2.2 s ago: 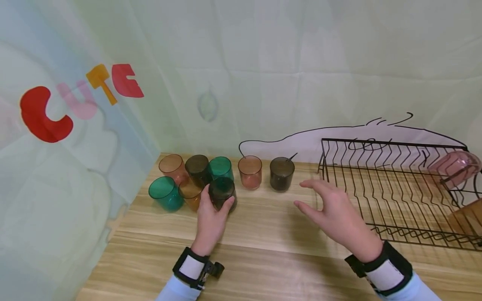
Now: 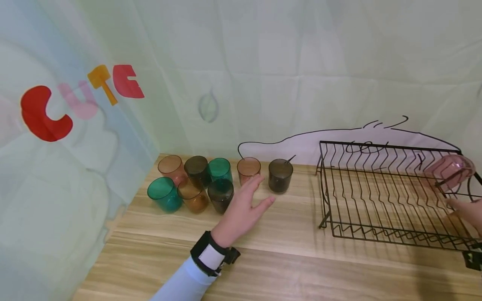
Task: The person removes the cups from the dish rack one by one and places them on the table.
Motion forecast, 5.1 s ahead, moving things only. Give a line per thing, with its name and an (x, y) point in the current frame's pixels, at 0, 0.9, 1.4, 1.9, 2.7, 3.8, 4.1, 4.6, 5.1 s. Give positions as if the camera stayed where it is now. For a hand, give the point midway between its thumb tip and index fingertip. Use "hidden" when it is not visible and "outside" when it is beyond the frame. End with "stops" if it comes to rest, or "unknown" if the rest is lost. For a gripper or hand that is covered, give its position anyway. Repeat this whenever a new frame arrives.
amber translucent cup: (459, 222) (436, 206) (418, 193) (360, 174) (315, 167) (299, 173) (296, 174) (292, 178) (282, 178)

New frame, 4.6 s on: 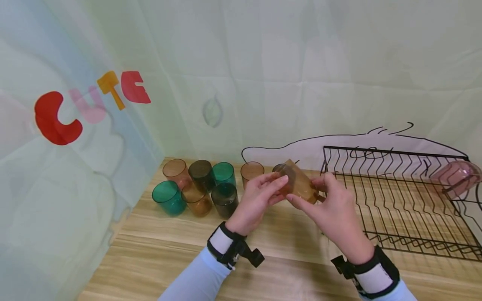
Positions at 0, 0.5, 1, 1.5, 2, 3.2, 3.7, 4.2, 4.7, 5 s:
amber translucent cup: (296, 183) (286, 183) (264, 185) (261, 199) (259, 202) stops
left hand: (275, 176) (270, 175) (254, 178) (253, 193) (250, 196) (248, 183) (269, 180) (288, 199) (288, 205) (288, 207)
right hand: (291, 190) (286, 193) (286, 194) (283, 199) (280, 202) (288, 194) (325, 170) (399, 152) (433, 155) (434, 160)

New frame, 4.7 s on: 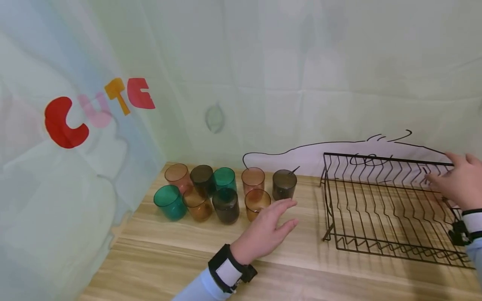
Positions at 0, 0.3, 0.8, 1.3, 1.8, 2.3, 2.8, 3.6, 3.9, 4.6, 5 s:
pink translucent cup: (447, 183) (449, 184) (448, 183) (444, 180) (415, 173) (385, 174) (361, 174) (318, 175) (309, 181) (307, 186) (305, 190)
right hand: (432, 162) (433, 167) (438, 175) (429, 168) (403, 161) (369, 159) (347, 168) (320, 173) (309, 179) (301, 186) (297, 196)

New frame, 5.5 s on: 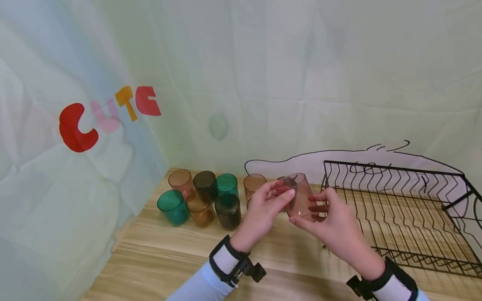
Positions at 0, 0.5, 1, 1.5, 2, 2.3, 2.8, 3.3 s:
pink translucent cup: (300, 197) (300, 200) (298, 200) (299, 212) (297, 216) (296, 217) (295, 217) hidden
left hand: (280, 187) (286, 190) (287, 190) (288, 202) (285, 208) stops
right hand: (293, 209) (291, 211) (294, 212) (299, 214) (304, 212) stops

